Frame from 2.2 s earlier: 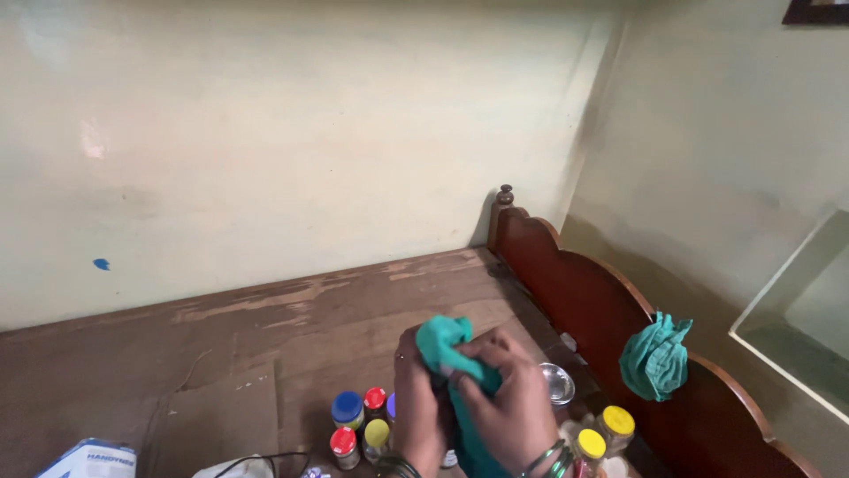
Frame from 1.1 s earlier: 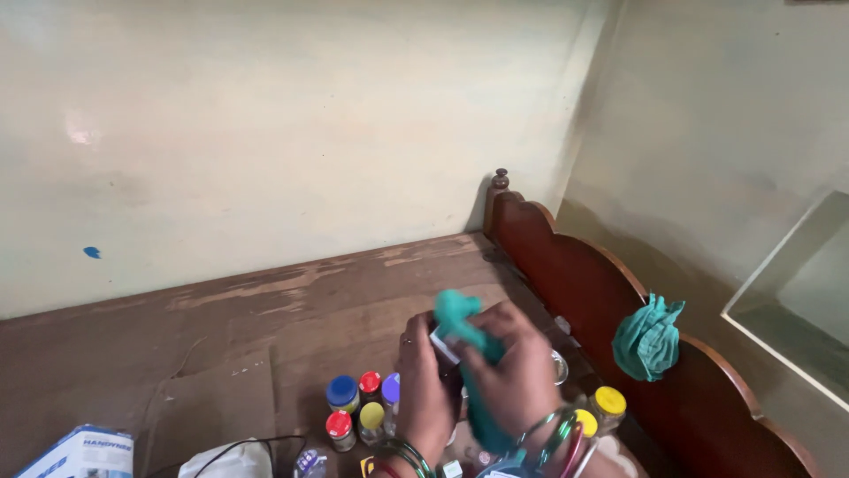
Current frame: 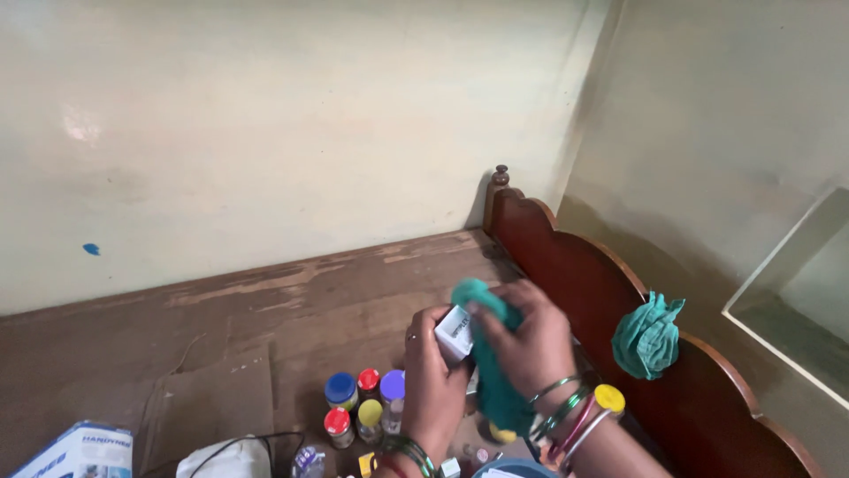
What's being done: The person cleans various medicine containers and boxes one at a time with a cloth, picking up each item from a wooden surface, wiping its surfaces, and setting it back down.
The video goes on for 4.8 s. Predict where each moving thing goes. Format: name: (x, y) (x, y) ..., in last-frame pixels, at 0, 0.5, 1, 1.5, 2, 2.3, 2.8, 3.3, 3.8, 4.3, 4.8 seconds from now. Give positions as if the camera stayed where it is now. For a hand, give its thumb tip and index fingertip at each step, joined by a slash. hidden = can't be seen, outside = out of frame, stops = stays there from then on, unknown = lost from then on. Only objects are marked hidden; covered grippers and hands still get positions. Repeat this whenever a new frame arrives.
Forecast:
green wiping cloth: (494, 356) (444, 341) (440, 360) (429, 367) (429, 395) (449, 348) (448, 384) (487, 350) (452, 332) (461, 334) (466, 355)
white and orange medicine box: (456, 340) (445, 327) (435, 315) (418, 320) (413, 319) (445, 385) (402, 334) (424, 345) (464, 394) (465, 405) (467, 417)
left hand: (471, 352)/(447, 313) (423, 338)/(457, 325) (399, 305)/(439, 301) (377, 311)/(414, 292) (364, 293)/(403, 288) (406, 308)/(441, 298) (362, 293)/(404, 276) (381, 287)/(398, 280) (427, 316)/(457, 311) (425, 322)/(448, 310) (422, 321)/(445, 308)
right hand: (475, 312)/(488, 297) (442, 334)/(449, 297) (445, 348)/(458, 316) (432, 379)/(441, 348) (424, 398)/(441, 368) (438, 312)/(459, 296) (433, 376)/(442, 361) (500, 292)/(525, 259) (432, 297)/(462, 281) (453, 297)/(480, 286) (465, 319)/(487, 310)

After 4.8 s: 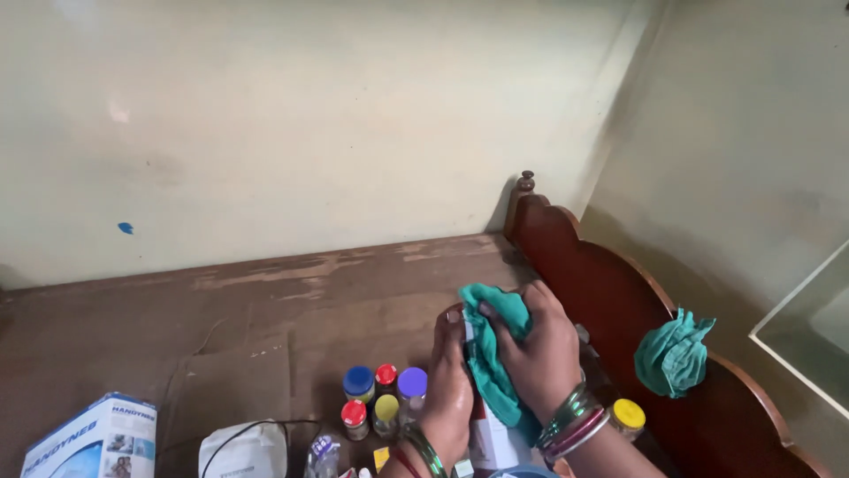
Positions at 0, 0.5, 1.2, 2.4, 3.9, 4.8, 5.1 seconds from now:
green wiping cloth: (492, 352) (502, 345) (444, 371) (441, 384) (489, 357) (473, 384) (491, 386)
white and orange medicine box: (490, 414) (506, 419) (438, 320) (433, 329) (472, 384) (422, 341) (430, 351)
left hand: (450, 316)/(472, 305) (464, 329)/(492, 325) (400, 308)/(436, 315) (394, 309)/(421, 305) (438, 322)/(462, 322) (375, 301)/(407, 291) (388, 300)/(393, 286)
right hand: (493, 317)/(515, 309) (511, 324)/(516, 282) (439, 374)/(449, 341) (433, 389)/(449, 362) (492, 317)/(506, 305) (441, 375)/(466, 344) (474, 340)/(479, 342)

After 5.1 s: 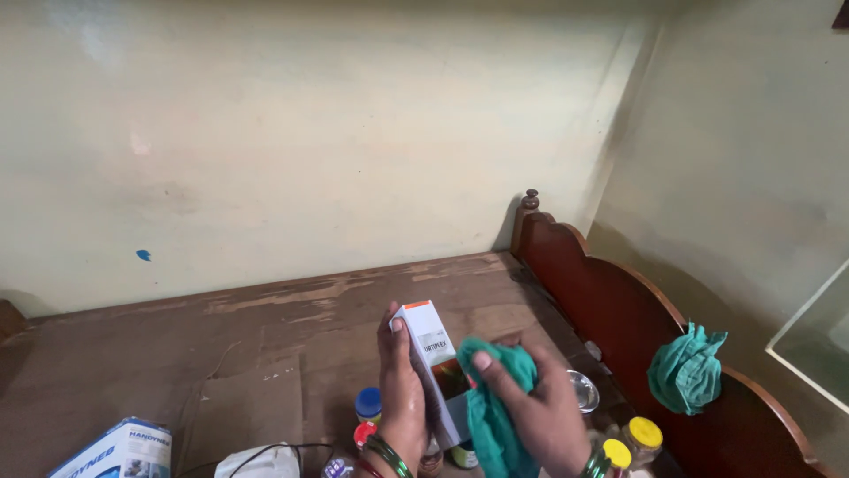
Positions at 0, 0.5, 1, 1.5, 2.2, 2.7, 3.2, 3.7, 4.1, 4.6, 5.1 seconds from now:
green wiping cloth: (496, 405) (484, 367) (484, 367) (471, 387) (523, 372) (455, 359) (452, 366) (474, 372) (459, 363) (467, 370) (457, 381)
white and orange medicine box: (435, 372) (494, 433) (494, 432) (467, 416) (486, 410) (469, 428) (468, 422) (467, 417) (463, 424) (464, 431) (437, 381)
left hand: (393, 322)/(398, 308) (453, 345)/(471, 329) (455, 347)/(474, 336) (428, 345)/(443, 342) (425, 342)/(450, 335) (407, 352)/(435, 350) (432, 358)/(433, 359) (428, 362)/(439, 360) (446, 364)/(442, 365) (417, 366)/(444, 363) (404, 356)/(427, 349)
right hand: (478, 359)/(483, 362) (472, 312)/(484, 307) (476, 313)/(490, 314) (467, 338)/(479, 330) (522, 318)/(545, 308) (451, 364)/(451, 347) (446, 373)/(449, 350) (462, 355)/(470, 348) (457, 367)/(464, 359) (454, 376)/(455, 354) (457, 391)/(458, 372)

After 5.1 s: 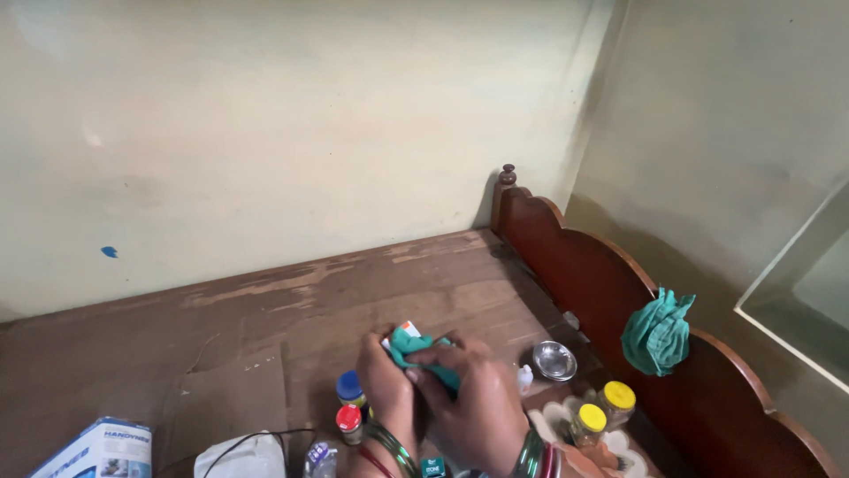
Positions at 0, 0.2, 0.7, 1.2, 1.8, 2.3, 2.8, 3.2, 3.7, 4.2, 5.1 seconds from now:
green wiping cloth: (424, 356) (444, 350) (436, 363) (480, 389) (489, 368) (462, 286) (458, 281) (444, 372) (433, 349) (433, 300) (427, 351)
white and orange medicine box: (411, 358) (432, 398) (412, 368) (419, 353) (440, 308) (469, 337) (463, 332) (354, 262) (418, 306) (445, 339) (401, 331)
left hand: (377, 335)/(400, 327) (381, 334)/(405, 327) (362, 316)/(385, 309) (363, 293)/(384, 289) (426, 281)/(424, 277) (435, 290)/(448, 277) (429, 274)/(446, 269) (302, 247)/(359, 236) (379, 283)/(422, 283) (401, 285)/(442, 288) (364, 318)/(401, 303)
right hand: (425, 365)/(426, 347) (432, 356)/(437, 343) (424, 383)/(427, 368) (454, 347)/(460, 342) (462, 335)/(478, 320) (457, 284)/(466, 250) (450, 270)/(453, 254) (420, 364)/(409, 343) (425, 350)/(421, 332) (439, 307)/(437, 289) (422, 373)/(419, 351)

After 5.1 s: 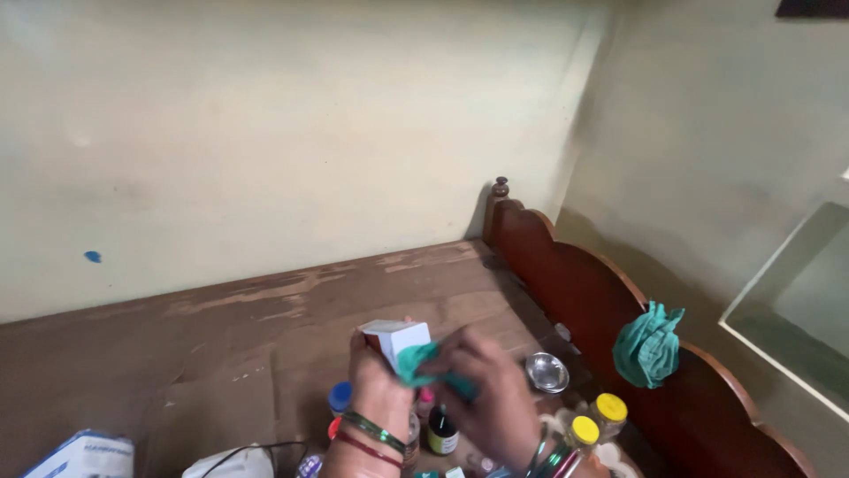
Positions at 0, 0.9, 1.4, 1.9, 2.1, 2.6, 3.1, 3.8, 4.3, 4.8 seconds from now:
green wiping cloth: (431, 369) (466, 333) (508, 337) (570, 415) (596, 437) outside outside outside outside outside
white and orange medicine box: (398, 345) (463, 344) (491, 355) (525, 366) (553, 374) (651, 393) (646, 417) (630, 430) (621, 431) (621, 431)
left hand: (361, 332)/(398, 316) (435, 325)/(440, 299) (507, 370)/(473, 322) (530, 337)/(512, 320) (550, 343)/(535, 331) (663, 402)/(627, 380) (654, 434)/(630, 408) (628, 445)/(614, 418) (613, 450)/(594, 424) (507, 444)/(506, 441)
right hand: (426, 391)/(423, 370) (462, 320)/(469, 311) (516, 298)/(513, 289) (559, 350)/(555, 349) (588, 394)/(578, 376) (673, 456)/(667, 439) (659, 456)/(657, 445) (640, 460)/(641, 446) (630, 442)/(641, 445) (525, 443)/(533, 448)

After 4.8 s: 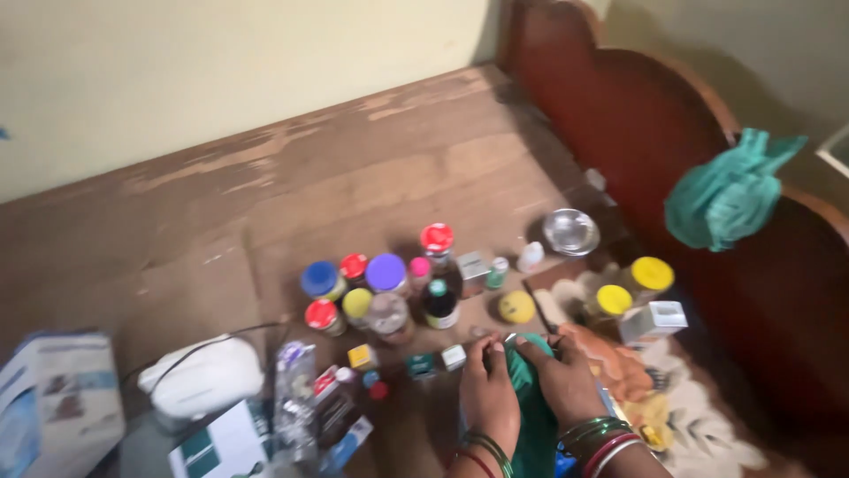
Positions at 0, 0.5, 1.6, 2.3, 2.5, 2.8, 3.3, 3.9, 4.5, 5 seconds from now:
green wiping cloth: (531, 398) (439, 432) (466, 373) (470, 263) (352, 233) (333, 234) (408, 278) (387, 258) (321, 261) (309, 285)
small teal eye-drop box: (422, 365) (422, 365) (420, 347) (393, 277) (356, 174) (356, 194) (357, 230) (286, 185) (308, 166) (286, 174)
left hand: (497, 346)/(497, 340) (403, 387)/(406, 382) (428, 359)/(408, 334) (325, 208)/(353, 203) (294, 150)/(355, 157) (296, 162)/(336, 176) (274, 155)/(307, 155) (170, 120)/(238, 116) (236, 104)/(300, 130) (201, 109)/(265, 128)
right hand: (522, 343)/(534, 343) (414, 374)/(438, 378) (458, 350)/(474, 343) (489, 200)/(496, 197) (326, 267)/(339, 203) (319, 271)/(339, 213) (366, 249)/(396, 194) (350, 219)/(385, 182) (281, 214)/(305, 175) (286, 261)/(308, 227)

